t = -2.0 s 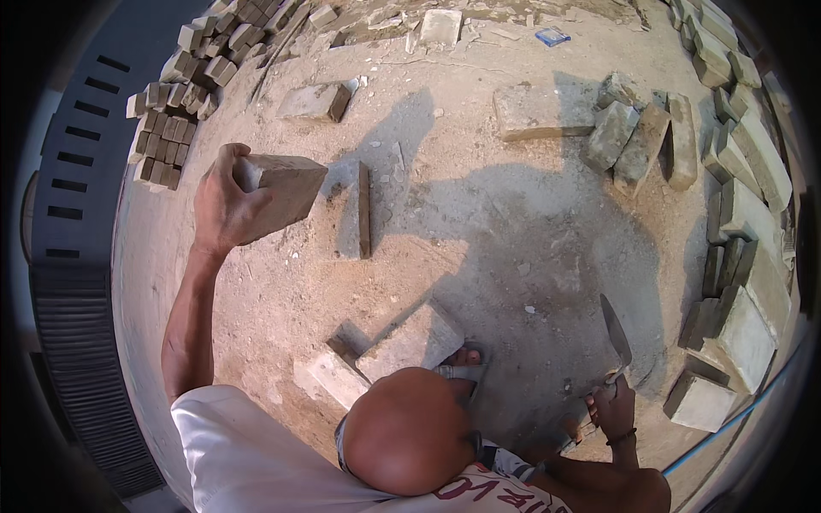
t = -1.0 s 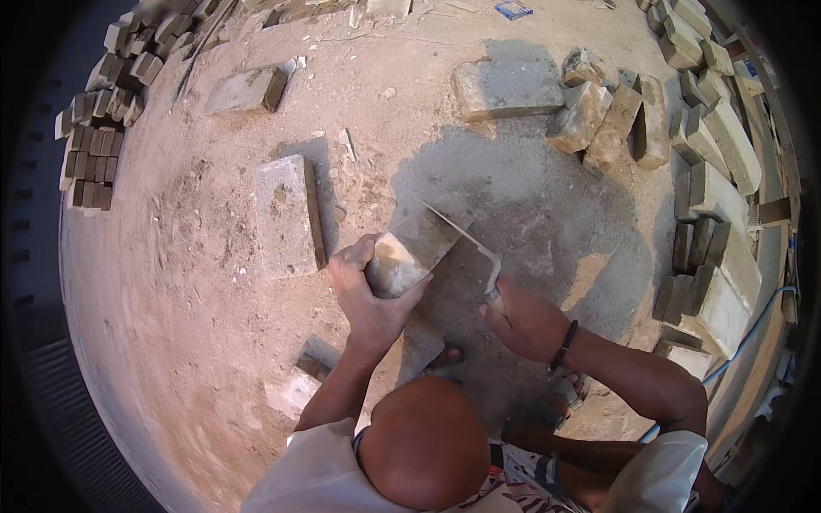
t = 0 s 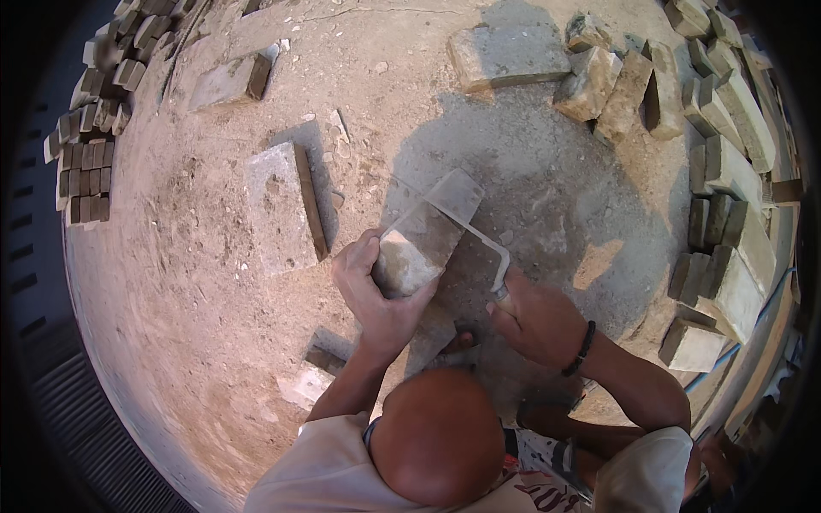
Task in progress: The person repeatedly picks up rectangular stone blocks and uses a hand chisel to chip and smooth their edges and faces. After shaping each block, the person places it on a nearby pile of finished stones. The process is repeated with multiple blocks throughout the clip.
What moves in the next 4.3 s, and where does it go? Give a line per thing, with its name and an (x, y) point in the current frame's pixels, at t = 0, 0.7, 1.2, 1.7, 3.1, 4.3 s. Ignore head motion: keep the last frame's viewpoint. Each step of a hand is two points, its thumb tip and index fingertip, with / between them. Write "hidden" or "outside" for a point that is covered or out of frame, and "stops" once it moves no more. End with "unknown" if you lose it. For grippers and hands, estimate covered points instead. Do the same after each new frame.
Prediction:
steel trowel with wooden handle: (472, 231) (436, 253) (446, 217) (473, 220) (421, 249) (418, 230)
pale rectangular stone block: (427, 233) (413, 242) (385, 265) (408, 254) (421, 201) (388, 273)
left hand: (426, 273)/(374, 237) (400, 297)/(351, 259) (371, 315)/(327, 285) (402, 297)/(367, 238) (425, 252)/(374, 204) (386, 309)/(353, 253)
right hand: (496, 313)/(507, 293) (483, 320)/(494, 300) (480, 283)/(491, 269) (495, 280)/(494, 267) (511, 322)/(524, 294) (458, 325)/(455, 303)

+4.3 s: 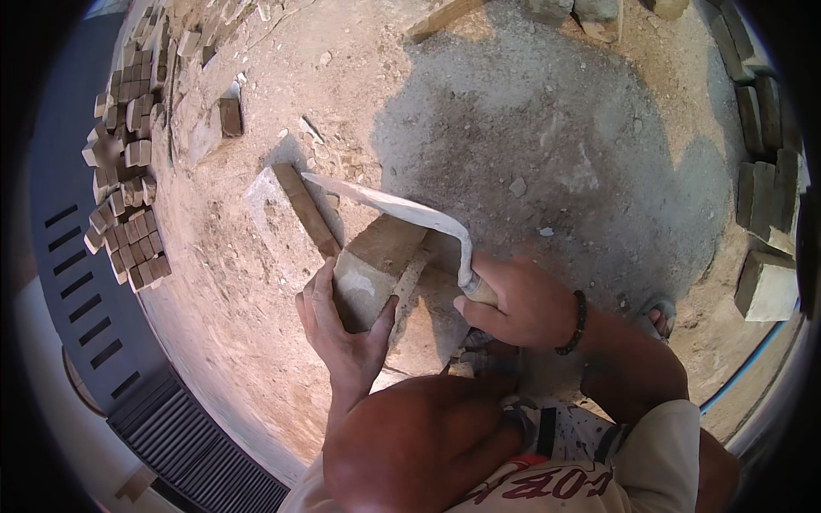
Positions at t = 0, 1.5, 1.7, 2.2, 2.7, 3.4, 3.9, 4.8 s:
steel trowel with wooden handle: (404, 210) (438, 218) (437, 241) (426, 186) (427, 211) (418, 200) (421, 265) (430, 191)
pale rectangular stone block: (378, 265) (375, 287) (373, 288) (369, 285) (373, 284) (371, 289) (377, 281) (328, 269)
left hand: (390, 301)/(331, 257) (378, 340)/(315, 321) (379, 344)/(316, 324) (381, 331)/(312, 314) (380, 329)/(317, 311) (377, 341)/(319, 320) (389, 324)/(324, 302) (310, 280)/(266, 266)
right hand: (467, 307)/(469, 279) (467, 287)/(477, 273) (472, 297)/(478, 277) (463, 270)/(470, 250) (462, 274)/(468, 249) (461, 273)/(468, 248) (477, 327)/(487, 299) (446, 293)/(457, 259)

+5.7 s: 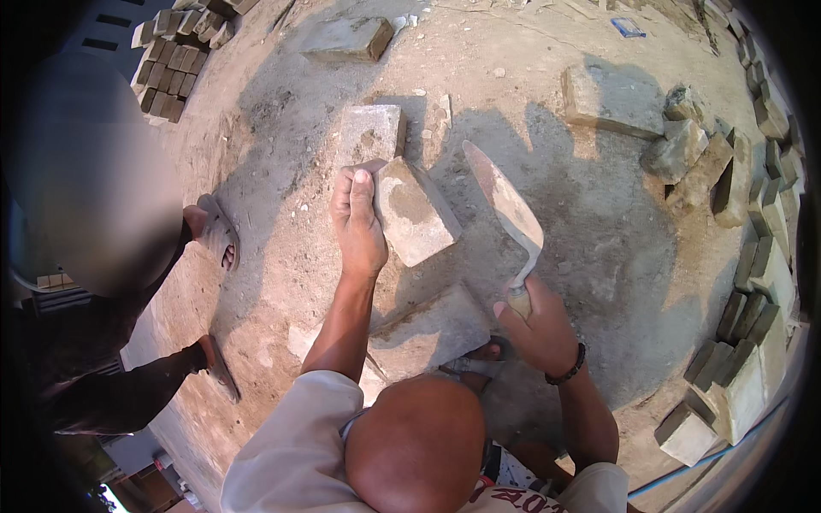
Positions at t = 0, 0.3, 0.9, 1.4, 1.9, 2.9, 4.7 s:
steel trowel with wooden handle: (511, 212) (469, 215) (603, 208) (540, 228) (594, 200) (644, 200) (670, 188)
pale rectangular stone block: (414, 212) (414, 206) (463, 172) (532, 171) (531, 164) (533, 138) (564, 216)
left hand: (363, 174)/(380, 174) (445, 260)/(374, 179) (418, 132)/(449, 123) (470, 147)/(518, 133) (471, 140)/(518, 132) (459, 127)/(507, 117) (498, 251)/(522, 185)
right hand: (499, 308)/(503, 281) (477, 289)/(478, 266) (568, 281)/(573, 274) (577, 292)/(593, 286) (591, 267)/(607, 255) (595, 265)/(606, 259) (614, 243)/(623, 233)

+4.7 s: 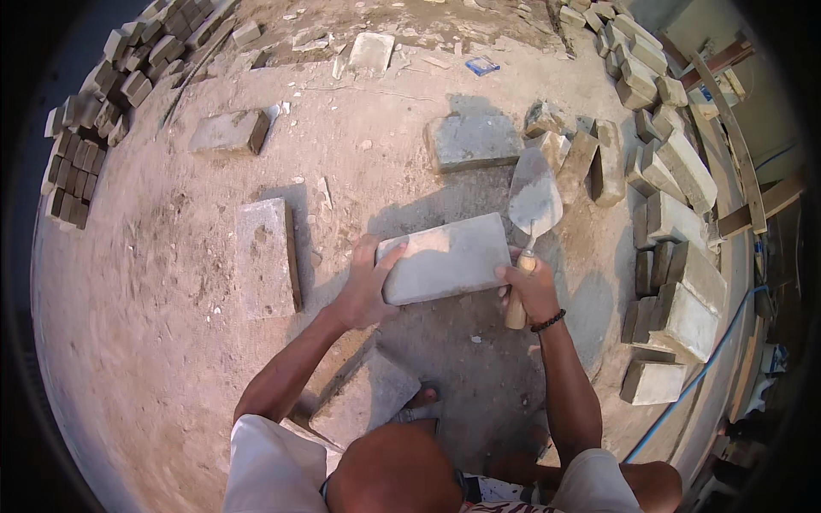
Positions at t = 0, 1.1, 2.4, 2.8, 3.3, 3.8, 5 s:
steel trowel with wooden handle: (535, 199) (496, 134) (455, 124) (418, 144) (465, 105) (459, 109) (444, 115)
pale rectangular stone block: (444, 259) (443, 142) (427, 136) (421, 145) (429, 137) (431, 135) (424, 136)
left hand: (395, 308)/(399, 244) (421, 176)/(409, 120) (434, 166)/(375, 97) (350, 141)/(320, 128) (377, 122)/(361, 109) (380, 122)/(365, 109) (365, 114)/(376, 116)
right hand: (496, 265)/(503, 253) (494, 188)/(502, 184) (482, 200)/(484, 186) (464, 202)/(477, 191) (493, 177)/(505, 170) (489, 171)/(496, 161) (469, 200)/(477, 186)

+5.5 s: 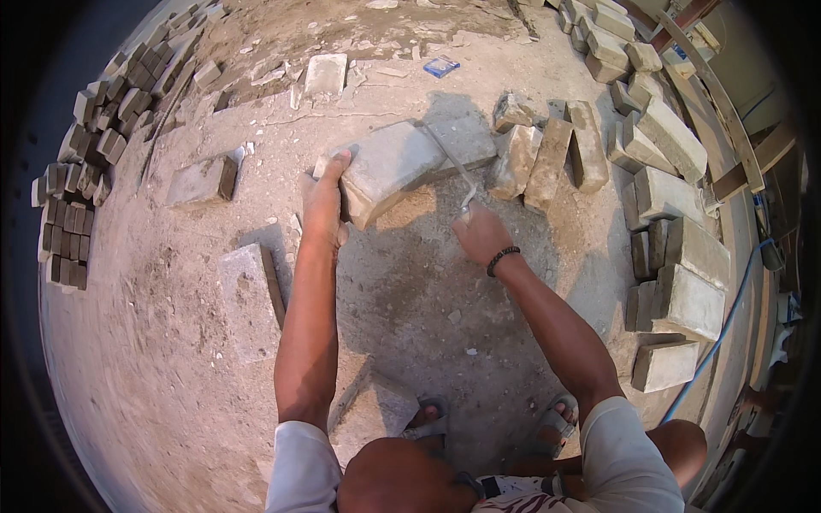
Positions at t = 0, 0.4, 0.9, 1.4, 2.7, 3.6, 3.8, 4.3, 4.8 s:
steel trowel with wooden handle: (450, 156) (467, 170) (468, 209) (466, 208) (417, 139) (502, 144) (475, 170) (445, 192) (572, 384)
pale rectangular stone block: (389, 168) (384, 175) (383, 177) (382, 178) (369, 174) (400, 189) (420, 191) (421, 190) (465, 183)
left hand: (342, 153)/(327, 166) (339, 166)/(335, 174) (341, 163)/(333, 177) (338, 166)/(334, 176) (316, 191)/(334, 182) (396, 211)/(356, 189) (426, 243)/(384, 202) (416, 244)/(377, 210) (424, 170)/(415, 162)
right hand: (444, 228)/(458, 220) (472, 231)/(483, 222) (509, 261)/(513, 245) (514, 252)/(513, 235) (422, 220)/(429, 208) (497, 216)/(504, 203) (502, 256)/(508, 233) (482, 249)/(493, 236) (591, 421)/(594, 409)

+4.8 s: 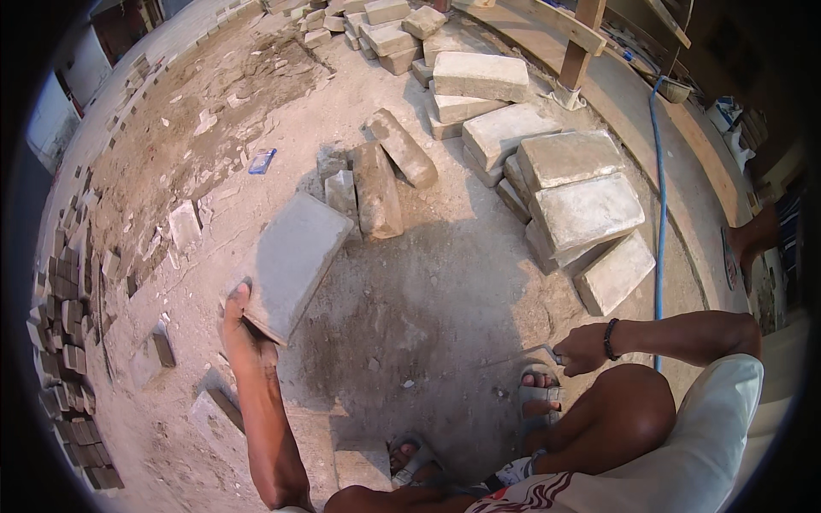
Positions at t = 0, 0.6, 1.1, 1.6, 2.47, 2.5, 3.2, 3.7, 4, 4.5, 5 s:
steel trowel with wooden handle: (523, 355) (531, 366) (488, 346) (446, 365) (494, 361) (494, 357) (458, 345) (456, 347) (444, 339) (447, 327) (467, 290)
pale rectangular stone block: (295, 265) (523, 112) stops
dirt-stained rectangular stone block: (362, 463) (362, 463) (362, 463) (373, 473) (288, 338) (283, 313) (263, 218) (268, 216) (259, 190) stops
speckled rectangular stone block: (218, 421) (218, 421) (218, 421) (218, 421) (218, 421) (218, 421) (218, 421) (218, 421) (218, 421) (232, 434) (161, 379)
left hand: (249, 285)/(250, 277) (471, 102)/(448, 97) (282, 452)/(254, 445) (415, 510)/(356, 501) (260, 397)/(260, 332) (248, 375)/(255, 311) (247, 206)/(266, 196) (284, 216)/(293, 171) (260, 418)/(211, 394) (281, 456)/(231, 464) (170, 378)/(134, 365)
right hand: (564, 376)/(564, 361) (538, 385)/(534, 377) (531, 376)/(529, 360) (491, 392)/(489, 372) (526, 389)/(522, 380) (524, 388)/(522, 379) (496, 371)/(487, 361) (487, 375)/(483, 363) (475, 373)/(477, 360) (474, 362)/(480, 346) (486, 324)/(490, 306)

